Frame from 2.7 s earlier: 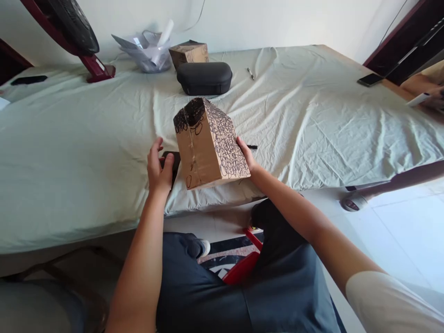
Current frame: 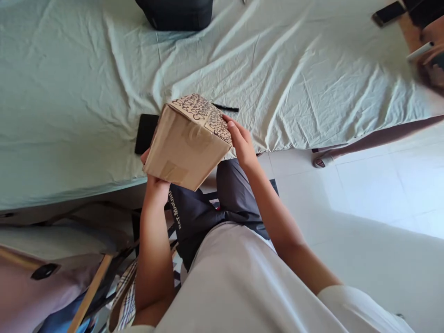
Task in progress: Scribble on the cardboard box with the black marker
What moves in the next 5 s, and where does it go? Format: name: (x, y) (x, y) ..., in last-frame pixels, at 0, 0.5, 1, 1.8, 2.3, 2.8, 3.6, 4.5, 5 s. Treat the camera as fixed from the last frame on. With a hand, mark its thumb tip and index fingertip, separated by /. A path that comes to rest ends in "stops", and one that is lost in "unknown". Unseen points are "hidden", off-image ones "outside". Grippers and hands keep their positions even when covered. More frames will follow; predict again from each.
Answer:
scribbled cardboard box: (187, 142) (196, 144) (194, 137) (194, 134) (196, 135) (194, 128) (191, 136) (195, 140) (188, 128)
right hand: (226, 117)/(215, 116) (230, 123)/(220, 115) (224, 146)/(208, 135) (230, 159)/(214, 163) unknown

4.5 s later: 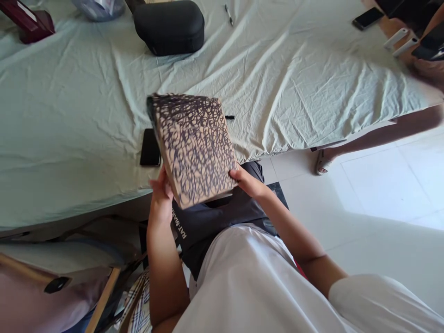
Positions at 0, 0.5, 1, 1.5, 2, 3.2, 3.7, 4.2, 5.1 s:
scribbled cardboard box: (194, 148) (187, 137) (181, 129) (174, 123) (175, 118) (182, 112) (181, 109) (195, 110) (174, 104)
black marker: (229, 117) (229, 117) (229, 117) (229, 117) (229, 117) (229, 117) (229, 117) (229, 117) (211, 117)

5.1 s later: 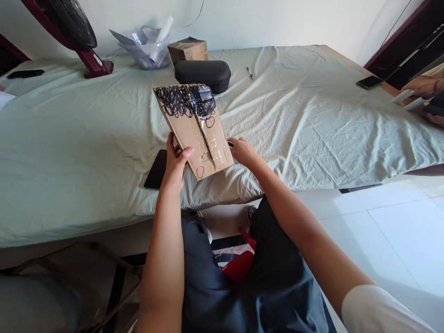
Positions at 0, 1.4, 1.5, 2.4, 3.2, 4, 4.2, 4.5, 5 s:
scribbled cardboard box: (196, 129) (215, 144) (214, 144) (214, 137) (183, 126) stops
black marker: (231, 144) (251, 130) (244, 131) (279, 107) (247, 155) (235, 147) (235, 148) (235, 145) (235, 142)
left hand: (191, 151)/(176, 128) (212, 160)/(200, 138) (211, 159)/(198, 138) (209, 157)/(199, 138) (178, 146)/(179, 141) (174, 145)/(177, 140) unknown
right hand: (233, 147)/(226, 141) (212, 120)/(211, 119) (207, 125)/(205, 122) (258, 85)/(256, 95) (242, 157)/(240, 150) (227, 147)/(226, 140) (223, 145)/(224, 142) (226, 141)/(227, 139) (225, 137)/(224, 134)

